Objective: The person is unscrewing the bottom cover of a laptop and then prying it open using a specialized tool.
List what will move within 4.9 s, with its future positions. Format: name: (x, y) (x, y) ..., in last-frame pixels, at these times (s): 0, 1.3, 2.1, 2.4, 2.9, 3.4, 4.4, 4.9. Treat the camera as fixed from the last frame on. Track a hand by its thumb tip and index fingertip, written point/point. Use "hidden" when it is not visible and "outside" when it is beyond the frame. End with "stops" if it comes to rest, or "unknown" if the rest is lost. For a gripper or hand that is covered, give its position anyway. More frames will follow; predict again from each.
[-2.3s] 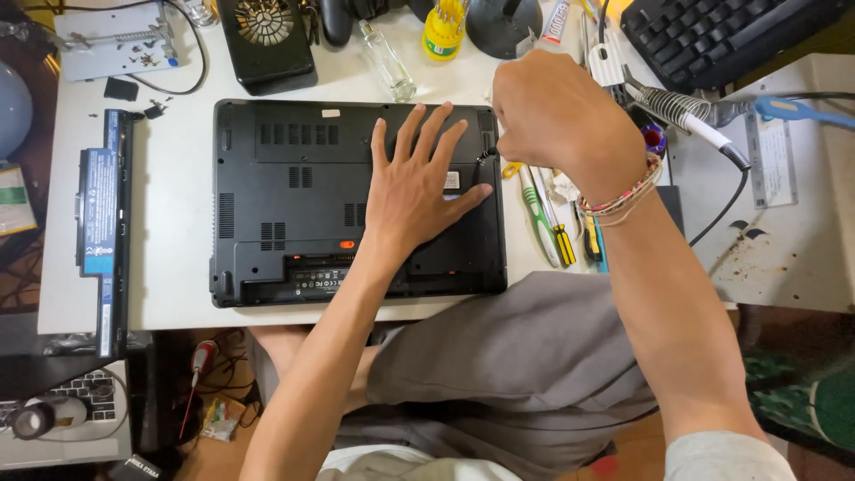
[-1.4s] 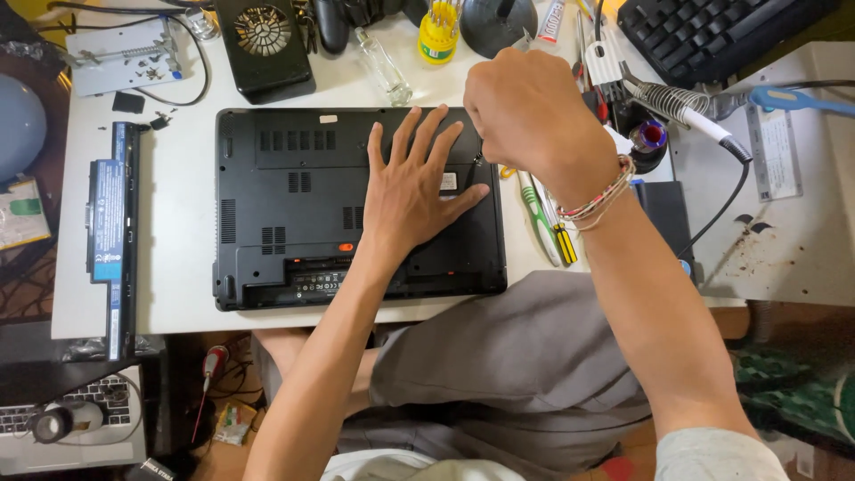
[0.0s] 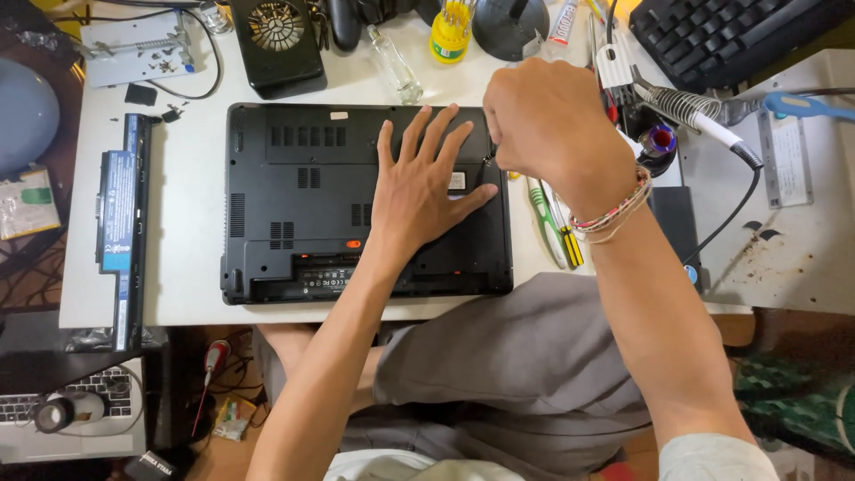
silver precision screwdriver: (494, 156) (497, 154) (510, 151) (528, 146) (547, 150) (548, 150) (522, 154) (330, 132)
left hand: (490, 189)/(463, 124) (491, 189)/(472, 127) (487, 160)/(480, 140) (486, 156)/(479, 132) (479, 150)/(470, 143) (485, 154)/(468, 153) (474, 161)/(462, 161) (268, 154)/(262, 142)
right hand: (526, 142)/(512, 142) (502, 126)/(517, 97) (541, 149)/(513, 115) (552, 148)/(530, 119) (566, 151)/(554, 121) (565, 157)/(554, 125) (546, 149)/(529, 123) (349, 138)/(340, 124)

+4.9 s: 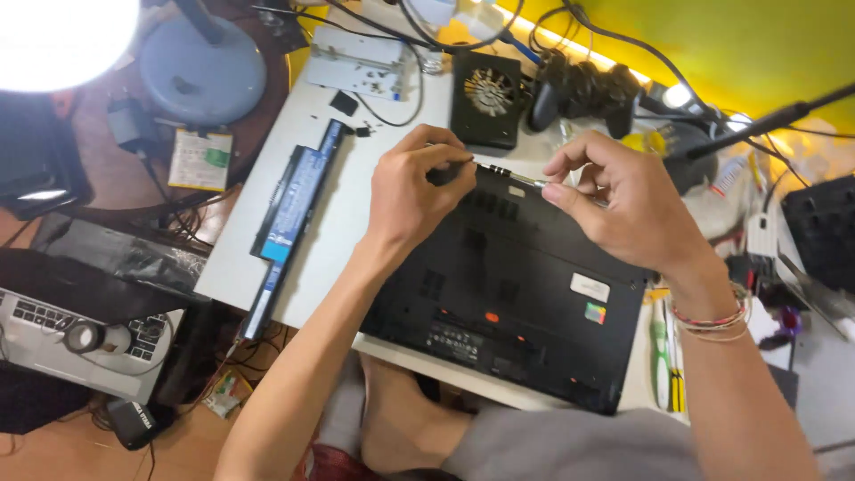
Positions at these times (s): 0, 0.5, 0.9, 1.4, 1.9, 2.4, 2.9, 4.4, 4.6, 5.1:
black laptop: (510, 283) (510, 283) (493, 263) (498, 252) (500, 253) (503, 264) (509, 269) (502, 259) stops
silver precision screwdriver: (541, 183) (490, 107) (588, 218) (607, 266) (563, 245) (591, 212) (576, 215) (598, 225) (592, 230) (627, 214)
left hand: (468, 172)/(467, 159) (395, 83)/(392, 82) (490, 185)/(497, 178) (477, 117)/(502, 139) (378, 72)/(437, 82) (458, 113)/(473, 123) (437, 103)/(446, 119) (520, 258)/(507, 192) (509, 263)/(509, 192) (515, 228)/(502, 192)
right hand: (556, 197)/(556, 181) (484, 104)/(485, 92) (589, 218)/(589, 210) (618, 261)/(612, 255) (562, 239)/(564, 226) (595, 209)/(596, 197) (600, 225)/(596, 208) (601, 185)/(617, 174) (589, 195)/(604, 181) (654, 181)/(666, 179)

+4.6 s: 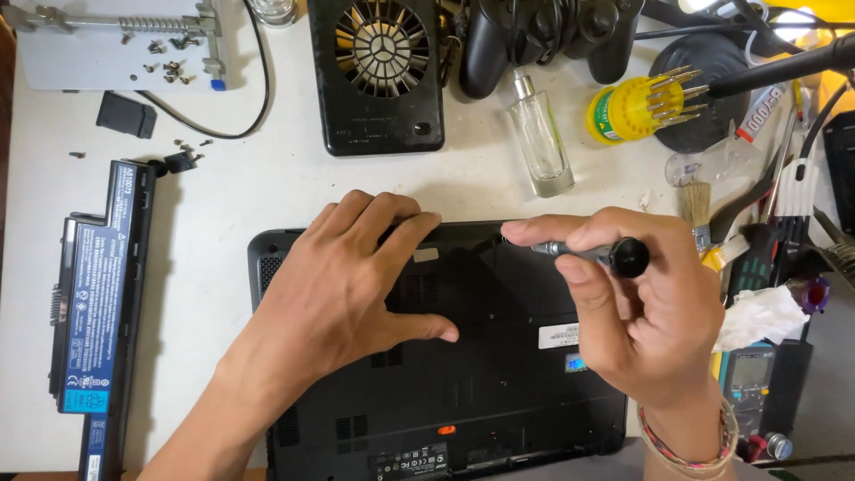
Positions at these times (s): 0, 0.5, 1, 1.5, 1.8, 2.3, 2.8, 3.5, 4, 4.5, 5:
black laptop: (438, 363) (438, 363) (438, 363) (424, 358) (425, 364) (437, 383) (450, 350) (446, 349) (441, 348) (436, 348) (436, 353)
silver precision screwdriver: (568, 249) (618, 178) (538, 182) stops
left hand: (451, 336)/(430, 217) (449, 293)/(418, 233) (172, 147)/(281, 148) (368, 359)/(254, 220) (367, 342)/(251, 231) (338, 286)/(333, 247) (532, 289)/(572, 220) (408, 299)/(472, 212) (396, 282)/(448, 195) (397, 291)/(448, 192) (396, 301)/(447, 194)
right hand: (562, 253)/(587, 239) (670, 168)/(690, 154) (538, 259)/(551, 215) (495, 322)/(484, 215) (498, 316)/(490, 224) (651, 278)/(632, 268) (642, 310)/(633, 290) (595, 312)/(595, 295) (523, 304)/(516, 282) (521, 298)/(507, 269) (528, 291)/(515, 269)

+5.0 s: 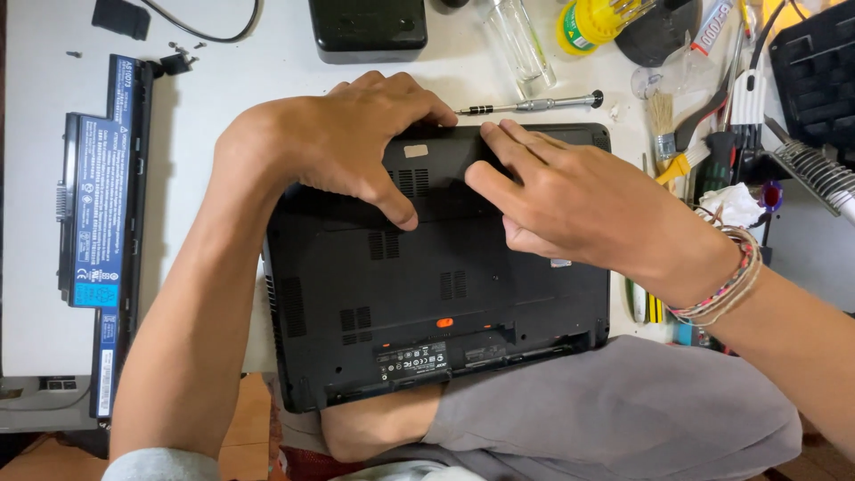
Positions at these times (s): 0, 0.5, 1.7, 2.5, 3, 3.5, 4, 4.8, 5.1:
left hand: (393, 224)/(439, 119) (422, 240)/(445, 119) (467, 206)/(466, 135) (472, 205)/(476, 130) (484, 211)/(479, 123) (489, 169)/(493, 117) (580, 248)/(597, 228) (619, 286)/(615, 243) (574, 255)/(613, 199)
right hand: (522, 201)/(508, 173) (509, 212)/(488, 177) (521, 211)/(498, 167) (522, 219)/(519, 174) (514, 215)/(512, 171) (623, 194)/(647, 170) (659, 250)/(653, 243) (648, 234)/(641, 227) (688, 279)/(685, 274)

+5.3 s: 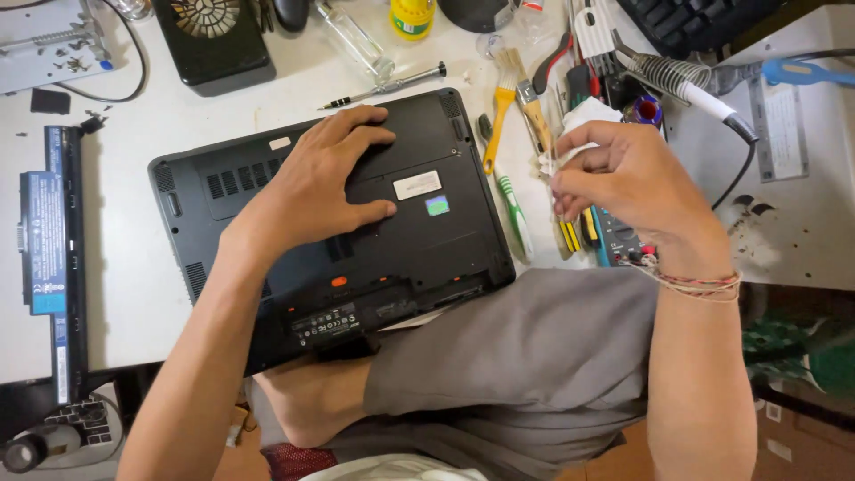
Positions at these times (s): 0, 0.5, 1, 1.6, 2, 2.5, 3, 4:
metal tweezers: (552, 163) (441, 203) (424, 223) (419, 219) (426, 220) (480, 201) (480, 202) (494, 208)
left hand: (383, 211)/(389, 137) (352, 198)/(372, 122) (363, 196)/(363, 117) (378, 184)/(377, 129) (380, 160)/(386, 134) (377, 177)/(369, 157) stops
right hand: (558, 184)/(553, 165) (419, 207)/(443, 203) (411, 208)/(424, 213) (401, 206)/(420, 210) (405, 206)/(420, 209) (462, 186)/(459, 165) (461, 186)/(454, 160) (490, 204)/(484, 212)

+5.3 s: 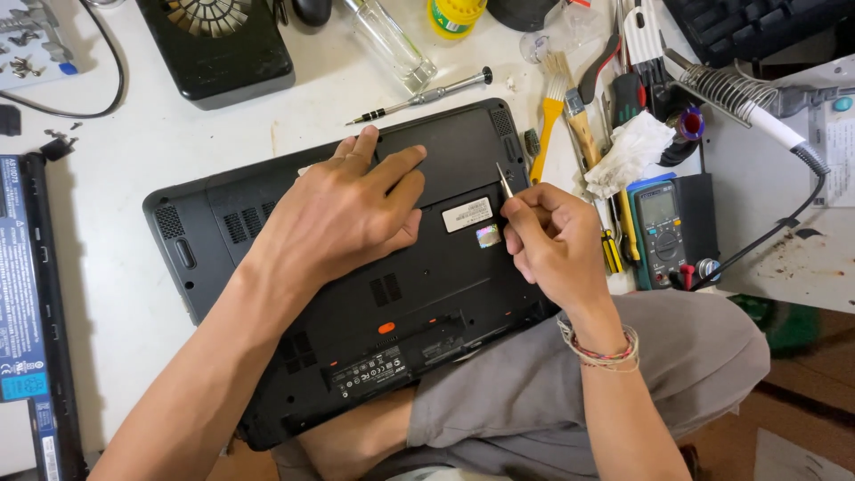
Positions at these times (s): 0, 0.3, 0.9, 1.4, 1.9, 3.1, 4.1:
metal tweezers: (514, 207) (531, 211) (528, 189) (523, 203) (525, 210) (573, 183) (564, 180)
left hand: (401, 195)/(392, 180) (402, 210)/(384, 173) (416, 201)/(415, 203) (412, 212)/(417, 206) (424, 204)/(422, 206) (437, 190)/(447, 168) (459, 178)/(481, 106)
right hand: (511, 207)/(505, 221) (531, 217)/(524, 235) (528, 185)/(512, 197) (528, 206)/(513, 212) (533, 213)/(519, 218) (532, 192)/(555, 191) (514, 196)/(548, 193)

